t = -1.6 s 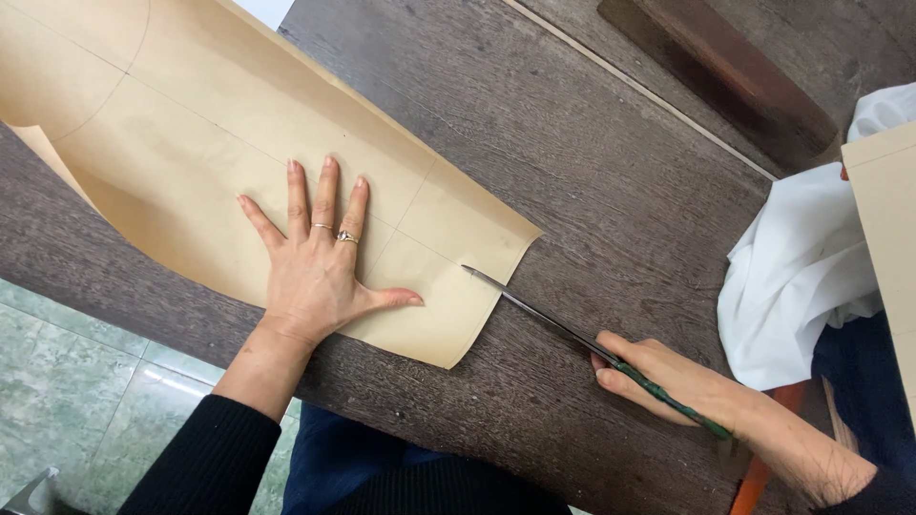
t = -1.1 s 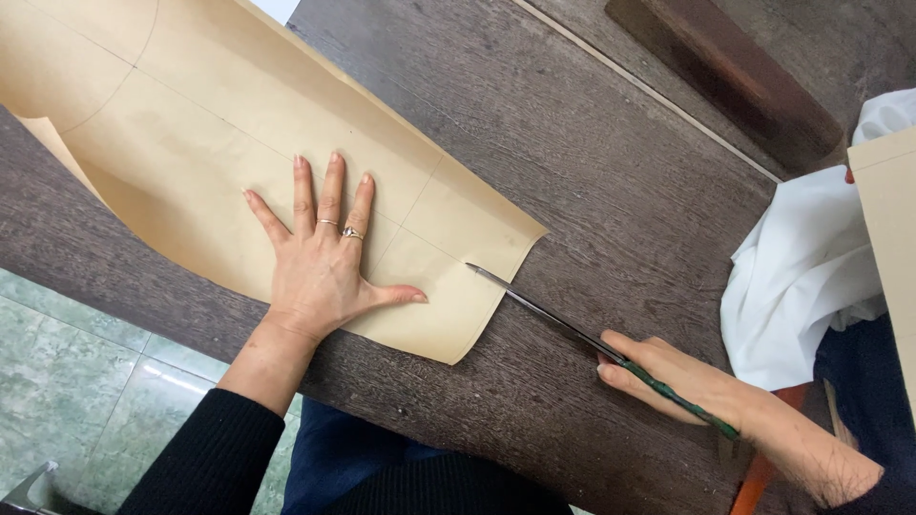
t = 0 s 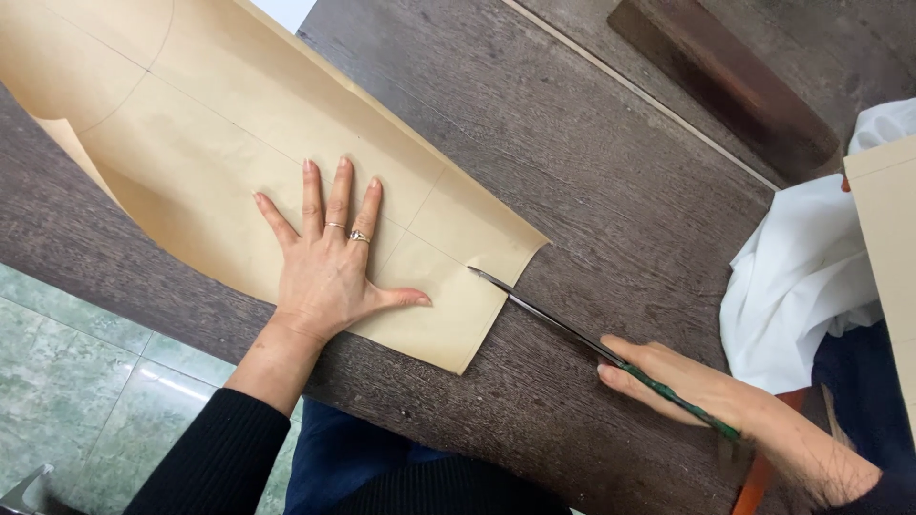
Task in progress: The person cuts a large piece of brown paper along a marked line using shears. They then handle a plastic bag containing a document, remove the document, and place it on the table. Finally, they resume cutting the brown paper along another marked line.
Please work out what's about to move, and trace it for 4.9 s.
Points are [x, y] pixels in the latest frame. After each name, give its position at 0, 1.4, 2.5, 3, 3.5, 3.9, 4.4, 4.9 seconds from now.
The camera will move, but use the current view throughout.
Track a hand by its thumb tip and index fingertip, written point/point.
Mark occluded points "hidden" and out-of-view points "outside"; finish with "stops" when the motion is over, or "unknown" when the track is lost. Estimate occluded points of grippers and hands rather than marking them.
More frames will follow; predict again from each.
green-handled shears: [600, 348] [579, 340] [557, 325] [537, 313] [529, 310] [528, 309] [507, 300] [507, 299]
left hand: [428, 306]/[376, 177] [428, 305]/[375, 177] [427, 302]/[378, 181] [426, 303]/[367, 178] [426, 301]/[364, 177] [426, 300]/[360, 176] [422, 284]/[341, 175] [423, 284]/[342, 176]
right hand: [603, 376]/[597, 368] [576, 365]/[574, 349] [549, 346]/[574, 355] [528, 336]/[534, 318] [521, 329]/[548, 341] [519, 328]/[549, 341] [492, 318]/[492, 322] [494, 318]/[513, 330]

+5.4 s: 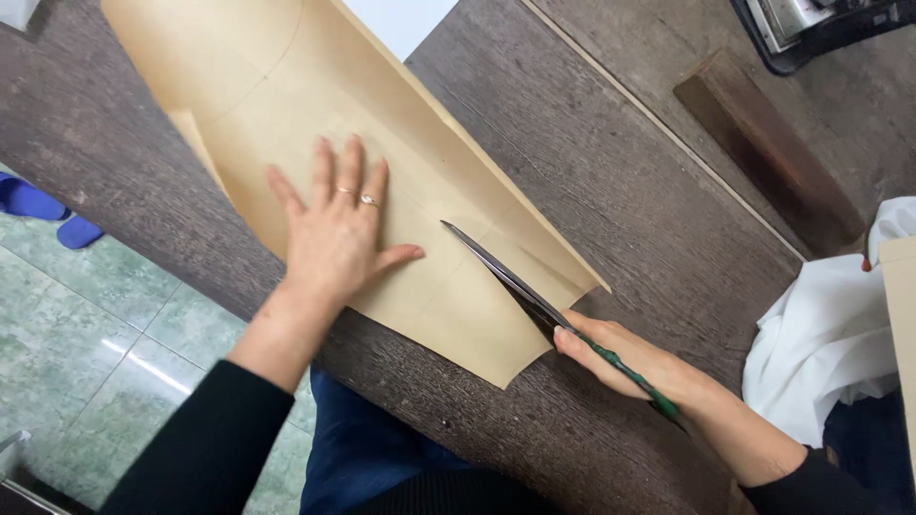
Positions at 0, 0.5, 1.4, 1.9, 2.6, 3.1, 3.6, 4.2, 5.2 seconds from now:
green-handled shears: [563, 323] [542, 308] [545, 305] [525, 291] [518, 283] [506, 276] [497, 268] [494, 266] [494, 291]
brown paper sleeve pattern: [351, 169] [339, 178] [340, 178] [338, 181] [336, 180] [337, 180] [341, 180] [337, 172] [352, 202]
left hand: [420, 258]/[384, 163] [416, 232]/[385, 151] [417, 234]/[385, 147] [414, 225]/[383, 146] [413, 226]/[381, 145] [413, 224]/[359, 137] [408, 216]/[337, 140] [375, 198]/[341, 144] [324, 209]/[313, 124]
right hand: [560, 326]/[545, 331] [533, 312]/[546, 341] [538, 319]/[550, 338] [513, 305]/[537, 321] [508, 299]/[532, 317] [495, 290]/[519, 308] [485, 277]/[510, 301] [483, 271]/[494, 296] [489, 311]/[498, 287]

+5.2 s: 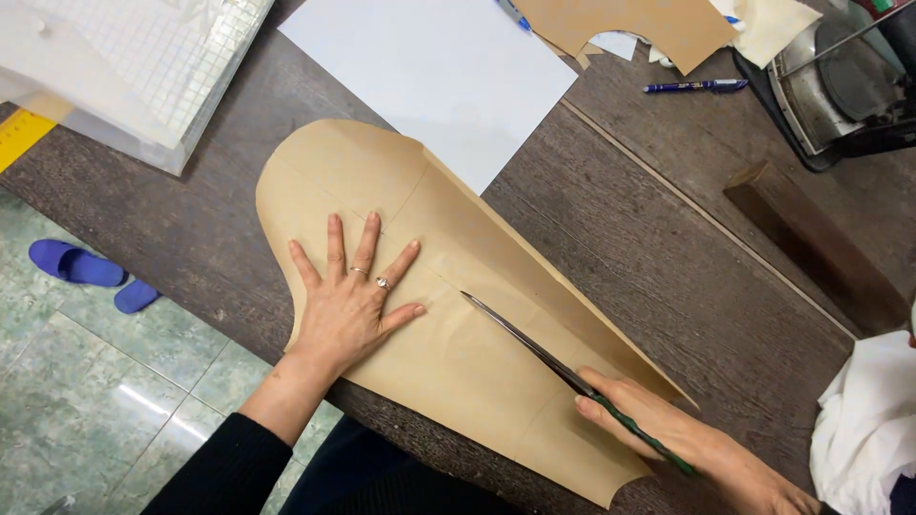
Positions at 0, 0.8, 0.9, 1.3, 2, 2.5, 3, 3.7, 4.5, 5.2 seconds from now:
green-handled shears: [577, 382] [562, 370] [562, 370] [562, 369] [542, 355] [527, 344] [521, 339] [503, 323] [483, 307] [483, 306]
brown paper sleeve pattern: [451, 308] [446, 306] [447, 307] [449, 306] [448, 305] [446, 306] [448, 304] [435, 303] stops
left hand: [424, 313]/[418, 242] [427, 314]/[423, 244] [426, 312]/[422, 245] [425, 313]/[421, 244] [426, 310]/[395, 229] [426, 309]/[377, 224] [407, 288]/[377, 226] [377, 270]/[348, 196] [357, 250]/[334, 195] [338, 241]/[337, 193]
right hand: [579, 406]/[575, 374] [557, 388]/[577, 400] [557, 388]/[574, 399] [557, 387]/[583, 398] [532, 369]/[564, 383] [514, 355]/[543, 371] [511, 352]/[544, 366] [493, 338]/[528, 351] [474, 311]/[501, 338] [480, 311]/[497, 340]

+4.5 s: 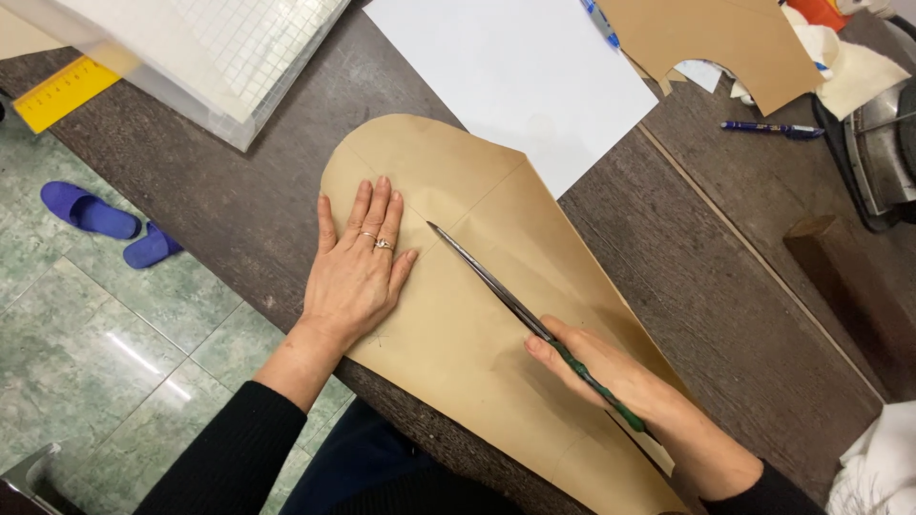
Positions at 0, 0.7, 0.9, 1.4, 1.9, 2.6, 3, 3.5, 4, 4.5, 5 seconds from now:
green-handled shears: [540, 329] [535, 326] [535, 325] [529, 321] [513, 309] [496, 293] [493, 290] [478, 277] [468, 268] [464, 264] [452, 255]
left hand: [417, 253]/[401, 193] [401, 242]/[406, 192] [401, 241]/[407, 192] [397, 237]/[395, 185] [395, 236]/[382, 176] [393, 235]/[364, 172] [392, 233]/[362, 171] unknown
right hand: [532, 333]/[553, 362] [535, 332]/[545, 363] [534, 330]/[545, 364] [524, 325]/[540, 359] [508, 317]/[527, 347] [490, 298]/[513, 330] [487, 293]/[510, 328] [469, 283]/[497, 317] [462, 274]/[491, 310] [456, 270]/[484, 305] [444, 263]/[473, 297]

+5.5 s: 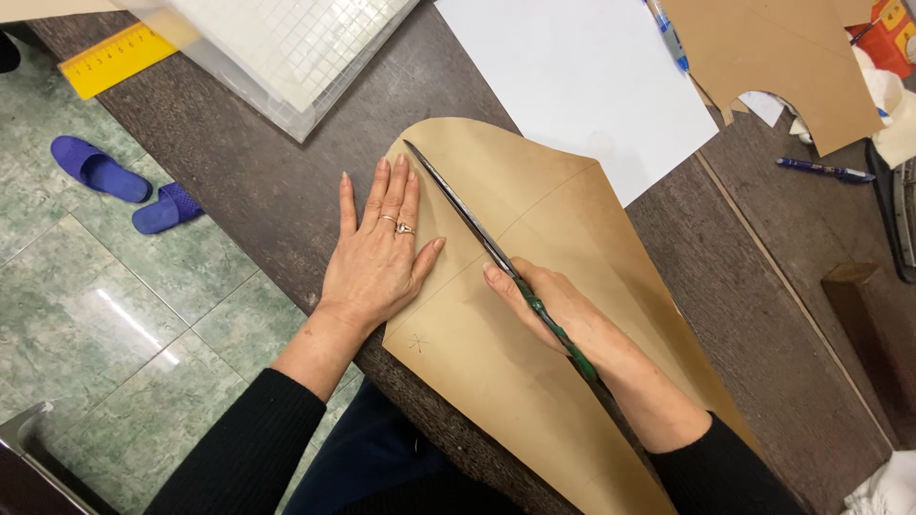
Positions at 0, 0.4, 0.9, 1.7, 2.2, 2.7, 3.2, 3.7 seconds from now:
green-handled shears: [504, 263] [500, 260] [501, 261] [818, 466] outside outside outside outside
brown paper sleeve pattern: [538, 328] [538, 327] [540, 329] [514, 367] [461, 321] [450, 311] [508, 352] [520, 311]
brown paper sleeve pattern half: hidden hidden hidden [568, 268] [568, 268] [568, 268] [573, 273] [560, 248]
left hand: [445, 241]/[418, 173] [445, 241]/[418, 173] [445, 241]/[418, 173] [434, 243]/[405, 172] [371, 142]/[323, 96] [360, 107]/[336, 91] [387, 108]/[397, 63] [385, 133]/[406, 118]
right hand: [489, 270]/[511, 305] [487, 266]/[509, 304] [482, 266]/[508, 301] [766, 477]/[784, 479] outside outside [656, 493]/[664, 480] [694, 443]/[694, 446]

